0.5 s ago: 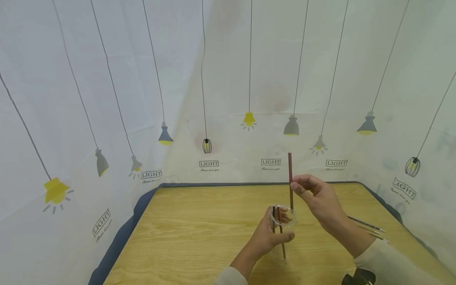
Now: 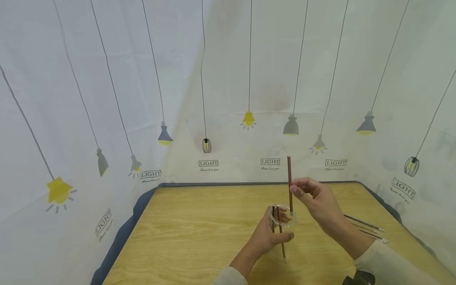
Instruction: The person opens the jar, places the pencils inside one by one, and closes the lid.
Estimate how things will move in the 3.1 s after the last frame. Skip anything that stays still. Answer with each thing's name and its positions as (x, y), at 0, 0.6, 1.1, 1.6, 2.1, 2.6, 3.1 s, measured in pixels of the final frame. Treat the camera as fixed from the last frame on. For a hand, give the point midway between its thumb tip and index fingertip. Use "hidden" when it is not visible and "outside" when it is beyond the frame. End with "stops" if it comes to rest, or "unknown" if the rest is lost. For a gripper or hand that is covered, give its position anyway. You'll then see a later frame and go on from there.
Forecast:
red pencil: (290, 187) (290, 211) (280, 230) stops
right hand: (288, 185) (291, 187) (294, 185) (294, 185) (298, 191) (308, 196) (320, 200)

